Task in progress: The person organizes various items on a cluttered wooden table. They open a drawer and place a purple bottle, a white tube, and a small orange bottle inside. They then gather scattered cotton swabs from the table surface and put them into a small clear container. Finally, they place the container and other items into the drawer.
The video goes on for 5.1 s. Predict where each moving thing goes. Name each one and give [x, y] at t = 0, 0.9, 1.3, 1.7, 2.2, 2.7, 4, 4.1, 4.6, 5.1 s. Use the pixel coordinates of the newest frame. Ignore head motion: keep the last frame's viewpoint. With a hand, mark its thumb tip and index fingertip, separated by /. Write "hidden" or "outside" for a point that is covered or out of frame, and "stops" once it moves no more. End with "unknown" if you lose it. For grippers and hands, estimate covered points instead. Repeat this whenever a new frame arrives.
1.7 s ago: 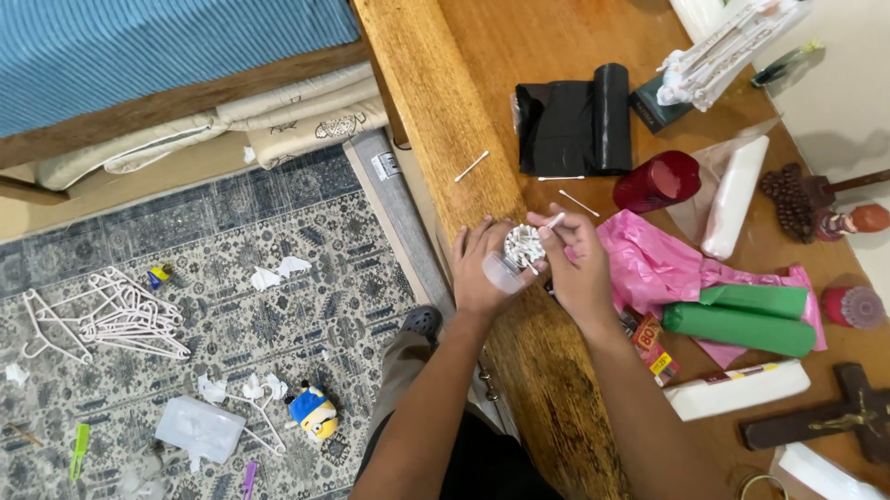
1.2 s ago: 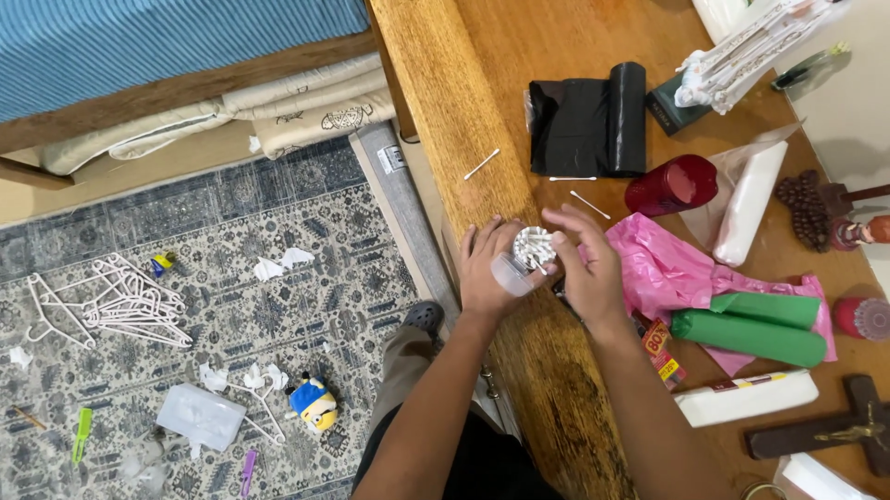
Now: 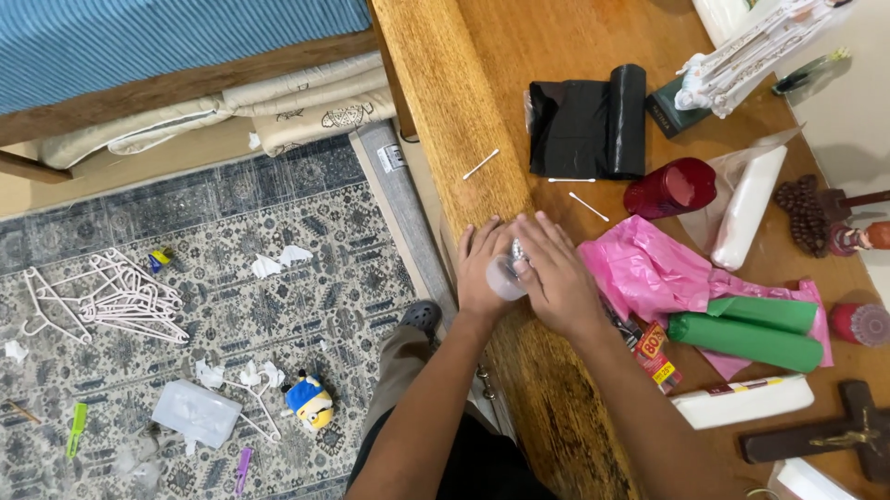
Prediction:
clear round cotton swab container: [516, 260] [528, 247] [526, 244] [525, 245] [531, 252] [525, 255] [513, 267] [514, 267] [545, 306] [566, 388]
white cotton swab: [588, 206] [563, 177] [548, 152] [474, 159] [555, 207] [545, 225] hidden hidden hidden hidden
white cotton swab: [570, 181] [560, 176] [548, 152] [475, 159] [555, 207] [545, 225] hidden hidden hidden hidden
white cotton swab: [481, 164] [481, 164] [481, 164] [475, 162] [556, 208] [547, 225] hidden hidden hidden hidden
left hand: [532, 261]/[515, 226] [554, 266]/[515, 223] [549, 264]/[514, 220] [549, 265]/[514, 223] [556, 274]/[516, 227] [549, 272]/[514, 228] [531, 272]/[516, 230] [534, 272]/[518, 231] [575, 327]/[538, 282] [567, 422]/[570, 361]
right hand: [522, 258]/[521, 222] [574, 183]/[575, 181] [554, 167]/[562, 165] [483, 159]/[484, 155] [551, 222]/[546, 212] [538, 236]/[539, 227] [517, 234]/[511, 222] [523, 240]/[517, 223] [518, 385]/[594, 323] [599, 390]/[584, 352]

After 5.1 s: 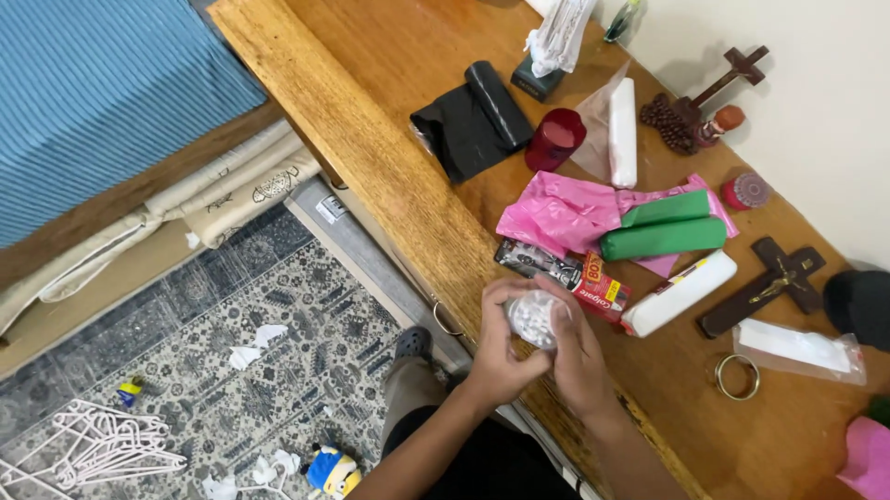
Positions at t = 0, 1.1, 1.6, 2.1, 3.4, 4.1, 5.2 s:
clear round cotton swab container: [535, 318] [502, 369] [481, 383] [478, 372] [472, 372] [403, 462] outside
white drawer with wooden front: hidden hidden hidden hidden [595, 494] [588, 486] outside
left hand: [549, 347]/[526, 292] [485, 352]/[500, 337] [470, 362]/[483, 347] [469, 352]/[480, 342] [481, 377]/[469, 343] [407, 487]/[417, 432] outside
right hand: [562, 306]/[539, 283] [526, 385]/[520, 333] [507, 379]/[506, 360] [509, 374]/[496, 348] [515, 392]/[513, 361] [538, 487]/[576, 466] outside

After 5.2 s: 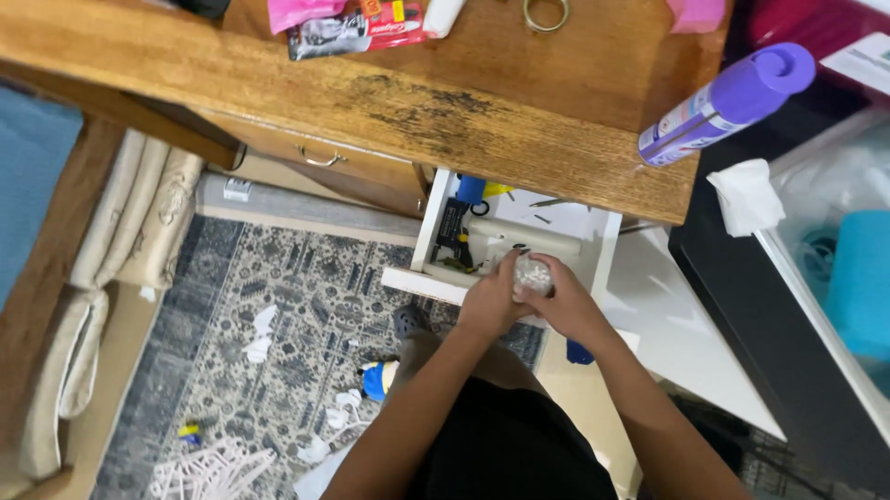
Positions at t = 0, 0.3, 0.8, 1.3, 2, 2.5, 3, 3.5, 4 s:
clear round cotton swab container: [533, 276] [572, 218] [576, 218] [576, 235] stops
long white packet with red and yellow label: [445, 14] [445, 14] [445, 14] [445, 14] [445, 14] [453, 24] [501, 235] [509, 286] [536, 294]
white tube with yellow band: hidden [519, 264] [519, 264] [519, 264] [519, 264] [519, 264] [519, 264] [519, 264] [547, 278]
left hand: [542, 310]/[512, 251] [531, 338]/[519, 282] [519, 338]/[516, 310] [522, 341]/[512, 308] [365, 247]/[361, 223] [284, 230]/[290, 210] [470, 227]/[477, 203] [478, 275]/[478, 275] [522, 294]/[536, 275]
right hand: [518, 290]/[529, 255] [553, 230]/[575, 204] [548, 241]/[573, 207] [535, 263]/[551, 237] [436, 82]/[436, 75] [442, 78]/[485, 59] [540, 279]/[537, 260] [532, 287]/[546, 279] [557, 319]/[560, 308]

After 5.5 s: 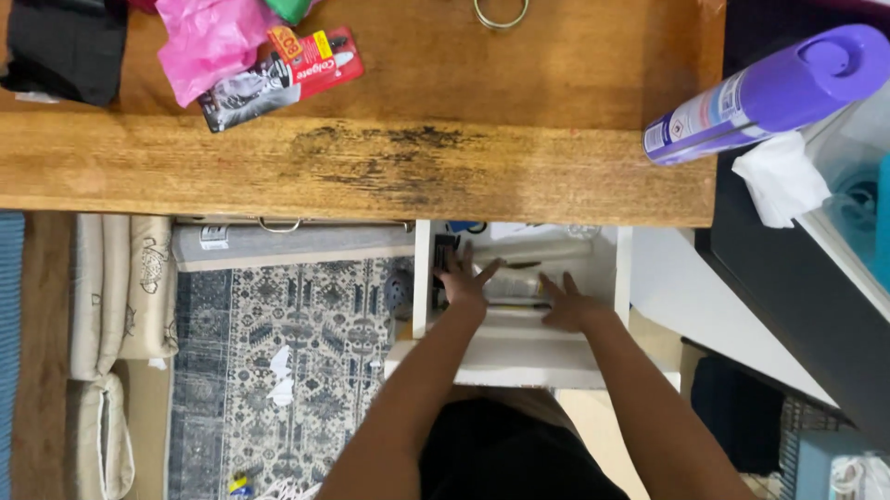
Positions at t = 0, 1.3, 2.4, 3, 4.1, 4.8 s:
red and black Colgate toothbrush pack: [281, 81] [281, 81] [340, 187] [482, 286] [456, 240] [445, 238]
left hand: [486, 302]/[498, 255] [378, 251]/[381, 234] [366, 204]/[328, 138] [476, 312]/[446, 267] [476, 311]/[471, 307] [214, 126]/[180, 91]
right hand: [541, 317]/[541, 270] [535, 355]/[542, 327] [470, 321]/[473, 297] [498, 297]/[487, 274] [488, 251]/[477, 230] [305, 149]/[303, 128]

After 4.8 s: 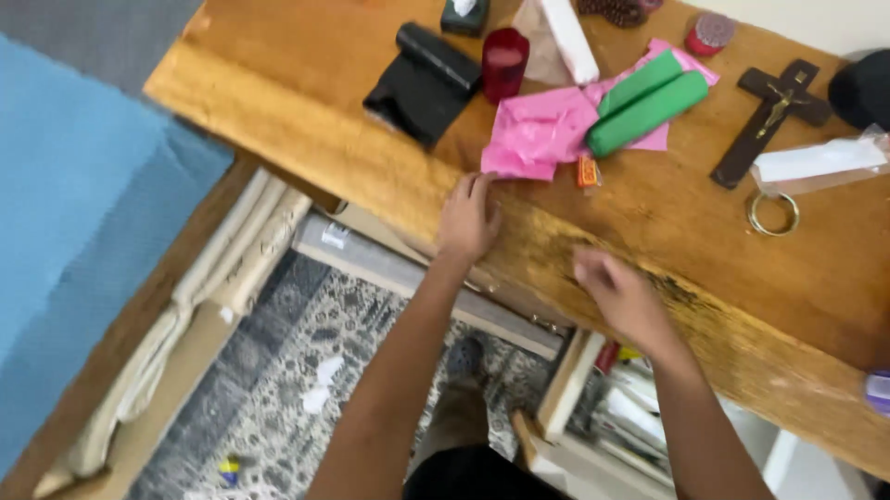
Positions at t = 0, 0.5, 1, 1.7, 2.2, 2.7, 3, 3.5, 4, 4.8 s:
green bag roll: [647, 108] [640, 101] [673, 150] [754, 384] [821, 482] [696, 471] [677, 479] [668, 450] stops
white tube with yellow band: [646, 427] [646, 427] [646, 427] [646, 427] [646, 427] [646, 427] [645, 425] [658, 416] [653, 416] [651, 407]
left hand: [497, 207]/[492, 173] [501, 184]/[490, 161] [502, 190]/[494, 155] [720, 358]/[709, 327] [788, 435]/[739, 393] [645, 416]/[643, 414] [606, 419]/[616, 410] [619, 406]/[625, 404] [605, 416]/[600, 383] [615, 414]/[587, 383]
right hand: [583, 272]/[581, 250] [608, 116]/[669, 115] [679, 187]/[665, 173] [715, 410]/[773, 383] [782, 495]/[822, 451] [704, 494]/[696, 464] [703, 494]/[687, 469] [688, 484]/[680, 450] [663, 472]/[692, 455] [672, 441]/[708, 429]

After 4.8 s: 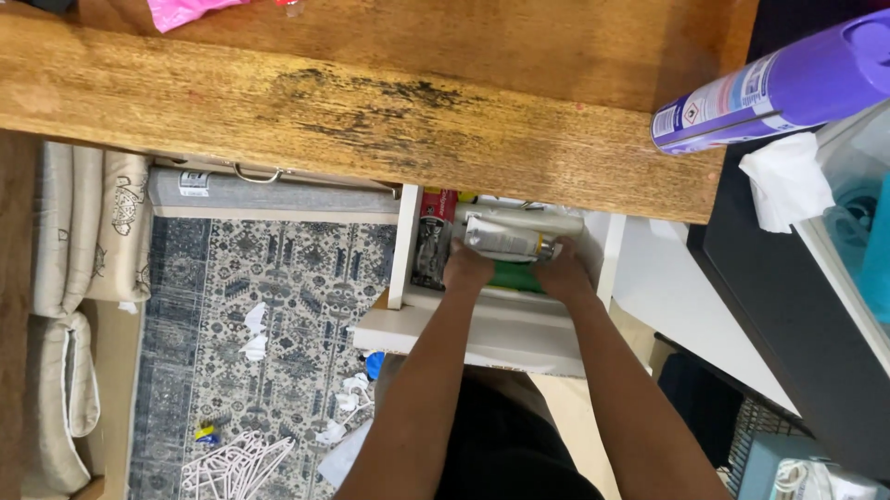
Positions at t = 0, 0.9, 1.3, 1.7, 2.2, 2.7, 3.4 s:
green bag roll: [513, 276] [518, 296] stops
white tube with yellow band: [510, 240] [513, 234] [544, 227] [499, 234] [436, 228] [423, 232] [405, 238]
flat white toothpaste tube: [512, 258] [512, 258] [521, 259] [440, 289] [408, 285] [423, 258] [409, 302]
left hand: [483, 261]/[454, 244] [507, 233]/[471, 208] [508, 252]/[505, 226] [418, 282]/[422, 270] [432, 324]/[418, 285] [447, 282]/[424, 244] [380, 291]/[384, 273]
right hand: [536, 264]/[571, 239] [543, 265]/[538, 229] [541, 270]/[555, 215] [533, 258]/[528, 213] [454, 254]/[455, 209] [454, 256]/[456, 235] [464, 286]/[450, 282]

